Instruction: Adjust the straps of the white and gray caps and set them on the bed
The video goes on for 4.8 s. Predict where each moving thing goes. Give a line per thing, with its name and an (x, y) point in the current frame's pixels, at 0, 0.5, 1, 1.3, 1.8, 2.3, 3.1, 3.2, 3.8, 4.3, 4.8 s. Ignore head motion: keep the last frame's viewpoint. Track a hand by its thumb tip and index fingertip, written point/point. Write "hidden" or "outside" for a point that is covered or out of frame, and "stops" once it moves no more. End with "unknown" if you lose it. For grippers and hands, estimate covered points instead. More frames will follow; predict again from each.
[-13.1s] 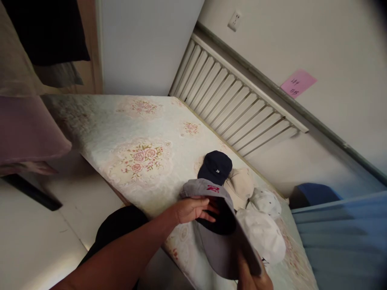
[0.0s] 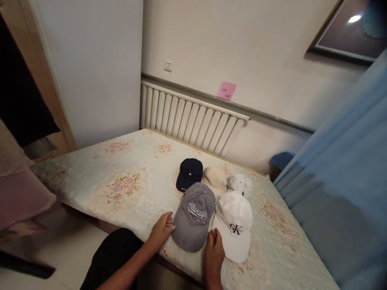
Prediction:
left hand: (172, 226)/(172, 214) (178, 245)/(175, 215) (180, 246)/(175, 215) (179, 245)/(176, 216) (180, 245)/(177, 216) (180, 245)/(176, 216) (179, 244)/(176, 216) (179, 244)/(176, 216) (178, 241)/(176, 216) stops
right hand: (212, 234)/(213, 229) (209, 247)/(209, 239) (210, 252)/(208, 242) (210, 257)/(208, 245) (210, 258)/(208, 246) (211, 257)/(208, 247) (212, 269)/(209, 256) (212, 269)/(208, 255) (214, 274)/(209, 258) stops

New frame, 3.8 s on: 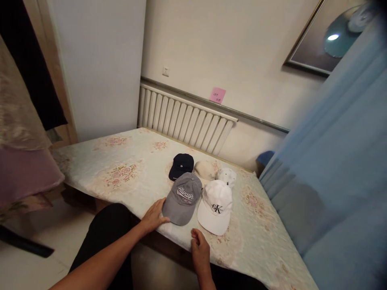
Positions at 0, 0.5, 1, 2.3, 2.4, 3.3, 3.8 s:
left hand: (167, 218)/(167, 199) (167, 219)/(166, 199) (166, 219)/(166, 200) (182, 204)/(184, 182) (181, 204)/(185, 182) (177, 209)/(183, 185) (179, 209)/(183, 186)
right hand: (195, 240)/(192, 230) (195, 240)/(192, 230) (194, 241)/(192, 231) (204, 211)/(217, 196) (205, 210)/(216, 194) (202, 215)/(209, 196) (201, 215)/(208, 197)

